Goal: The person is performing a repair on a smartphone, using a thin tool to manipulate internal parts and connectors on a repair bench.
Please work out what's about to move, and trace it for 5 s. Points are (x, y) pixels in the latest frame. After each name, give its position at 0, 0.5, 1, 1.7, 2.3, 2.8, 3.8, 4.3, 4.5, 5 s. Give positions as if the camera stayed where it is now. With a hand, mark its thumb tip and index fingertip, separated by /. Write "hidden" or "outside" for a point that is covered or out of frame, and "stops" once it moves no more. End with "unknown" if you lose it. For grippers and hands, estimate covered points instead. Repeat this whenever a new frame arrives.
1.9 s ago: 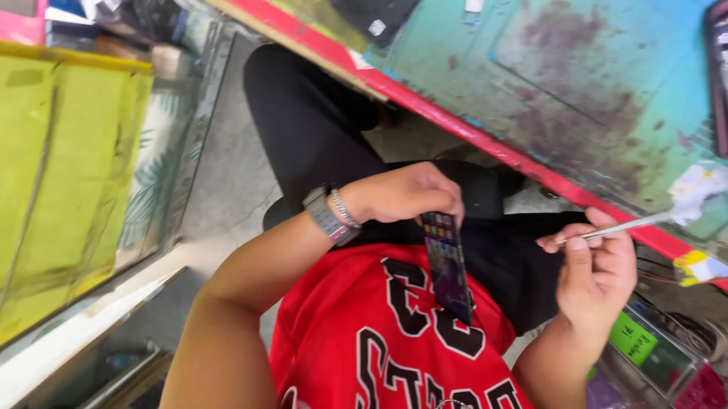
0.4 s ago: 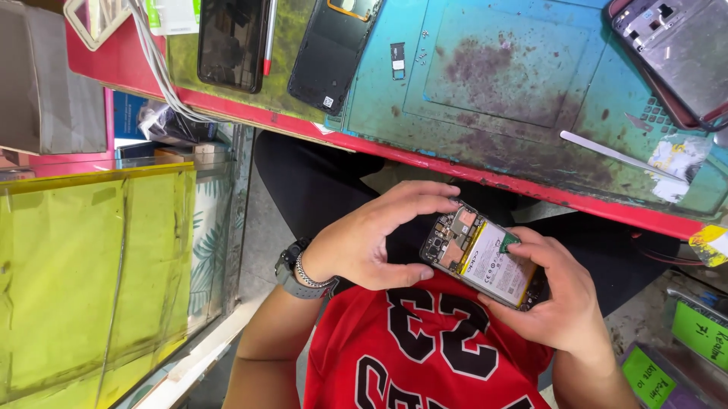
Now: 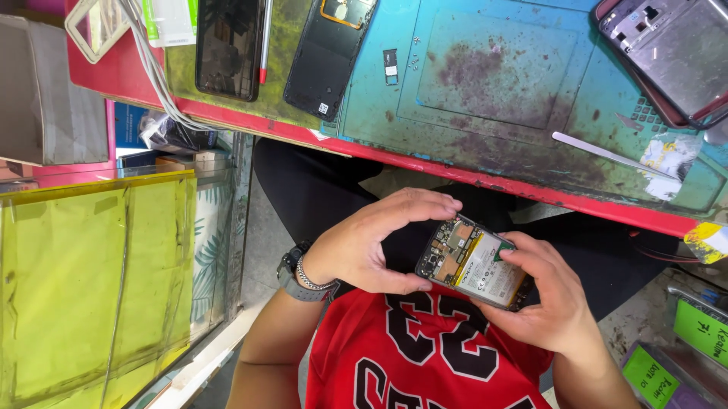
opened smartphone with exposed battery: (475, 264) (454, 275) (457, 279) (450, 295) (459, 223) (497, 145) (488, 137) stops
metal tweezers: (615, 157) (615, 157) (615, 157) (615, 157) (605, 154) (678, 179) (519, 194) (518, 191) (517, 192) (511, 192)
left hand: (429, 287)/(451, 214) (424, 308)/(471, 229) (442, 319)/(482, 239) (428, 307)/(483, 248) (436, 264)/(442, 176) (487, 192)/(457, 115) (450, 180)/(445, 106) (447, 183)/(446, 107) (447, 185)/(447, 108) (442, 180)/(445, 108)
right hand: (475, 299)/(505, 251) (513, 345)/(538, 276) (503, 350)/(514, 276) (535, 341)/(540, 278) (623, 159)/(617, 136) (672, 194)/(683, 176) (500, 193)/(516, 193) (502, 199)/(518, 195) stops

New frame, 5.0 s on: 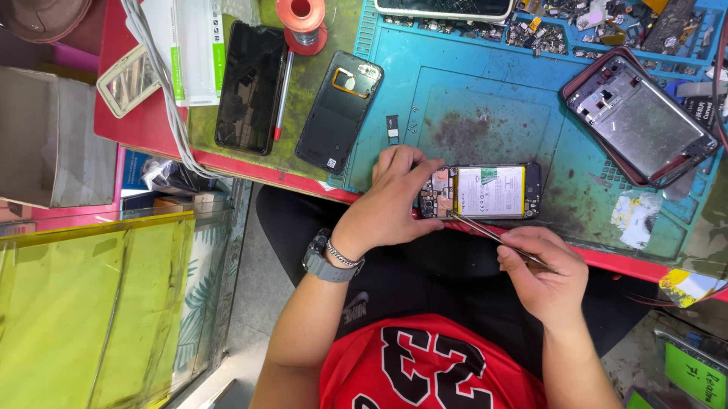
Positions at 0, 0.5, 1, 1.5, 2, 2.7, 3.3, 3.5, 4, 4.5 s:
metal tweezers: (504, 242) (495, 244) (499, 231) (500, 232) (501, 238) (497, 233) (487, 226) stops
left hand: (440, 228)/(441, 165) (441, 226)/(443, 164) (441, 225)/(442, 164) (441, 225)/(441, 164) (442, 227)/(443, 165) (441, 229)/(442, 166) (443, 227)/(442, 198) (444, 226)/(441, 198) (445, 224)/(447, 213) (445, 222)/(452, 209)
right hand: (499, 248)/(506, 239) (501, 250)/(502, 241) (501, 237)/(506, 234) (501, 238)/(508, 236) (500, 244)/(510, 240) (499, 235)/(508, 231) (486, 234)/(500, 231) (487, 233)/(498, 233) stops

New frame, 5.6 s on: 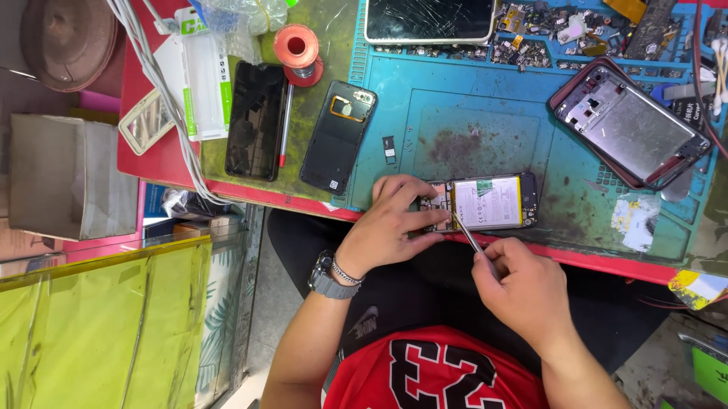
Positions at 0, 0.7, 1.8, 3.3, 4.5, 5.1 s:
metal tweezers: (475, 244) (463, 236) (466, 230) (481, 219) (475, 239) (461, 234)
left hand: (444, 236)/(447, 217) (442, 235)/(448, 210) (442, 235)/(447, 201) (437, 240)/(436, 178) stops
right hand: (481, 258)/(491, 262) (465, 246)/(473, 250) (470, 238)/(470, 250) (484, 221)/(486, 218) (467, 243)/(482, 240) (465, 234)/(470, 232)

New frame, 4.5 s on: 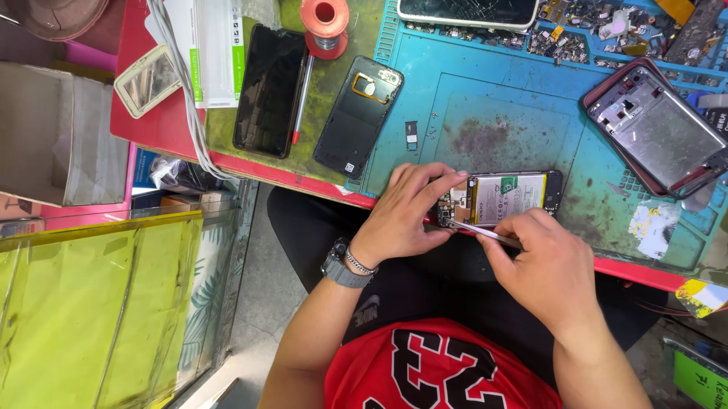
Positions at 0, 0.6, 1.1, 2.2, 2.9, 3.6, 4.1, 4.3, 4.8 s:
opened smartphone with exposed battery: (498, 199) (497, 198) (498, 196) (500, 195) (498, 198) (495, 200) (500, 200) (497, 201) (502, 218)
metal tweezers: (495, 235) (482, 228) (486, 220) (489, 216) (602, 175) (619, 183) stops
left hand: (449, 225)/(462, 176) (451, 229)/(463, 172) (453, 227)/(464, 173) (446, 230)/(459, 172) (451, 222)/(461, 171) (467, 181)/(461, 173) (457, 231)/(472, 165) (459, 233)/(475, 174) (492, 234)/(473, 193)
right hand: (485, 238)/(501, 236) (484, 229)/(490, 228) (482, 223)/(497, 221) (479, 221)/(491, 212) (599, 196)/(611, 171) (473, 229)/(491, 175) (471, 228)/(491, 179) (474, 230)/(490, 184) (477, 247)/(496, 199)

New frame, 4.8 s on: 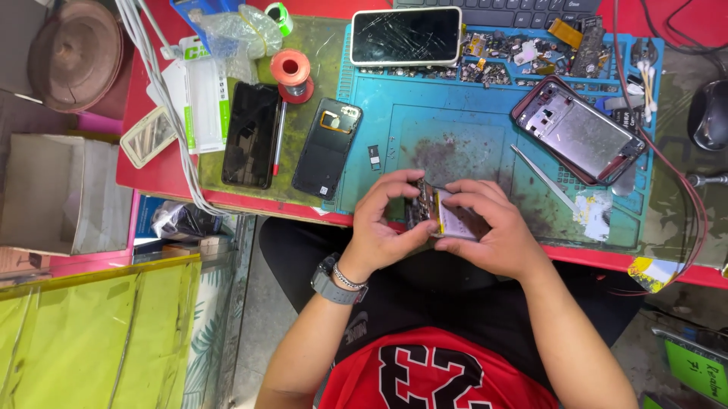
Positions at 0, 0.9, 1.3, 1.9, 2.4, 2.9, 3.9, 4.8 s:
left hand: (437, 225)/(417, 193) (436, 253)/(426, 210) (437, 249)/(424, 204) (440, 248)/(431, 202) (436, 248)/(429, 201) (437, 247)/(430, 199) (443, 242)/(436, 199) (437, 250)/(437, 198)
right hand: (436, 244)/(446, 201) (436, 250)/(439, 221) (439, 245)/(440, 219) (438, 247)/(446, 217) (439, 244)/(441, 219) (437, 246)/(448, 205) (439, 245)/(443, 202) (442, 249)/(445, 207)

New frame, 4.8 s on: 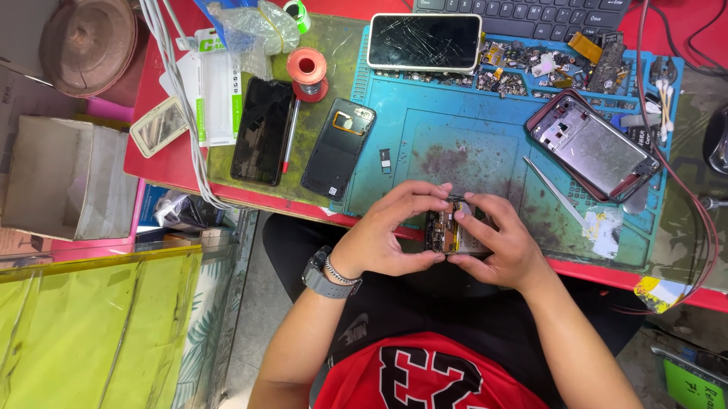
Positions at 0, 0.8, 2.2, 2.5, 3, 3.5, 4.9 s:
opened smartphone with exposed battery: (455, 228) (457, 225) (480, 227) (483, 225) (476, 226) (479, 232) (491, 241)
left hand: (446, 259)/(449, 208) (453, 254)/(447, 202) (488, 259)/(477, 217) (491, 260)/(481, 213) (481, 258)/(469, 212) (481, 266)/(468, 222) (491, 280)/(483, 208)
right hand: (449, 257)/(454, 216) (457, 254)/(460, 209) (476, 261)/(488, 213) (477, 260)/(489, 214) (465, 260)/(479, 213) (460, 265)/(478, 207) (475, 273)/(500, 206)

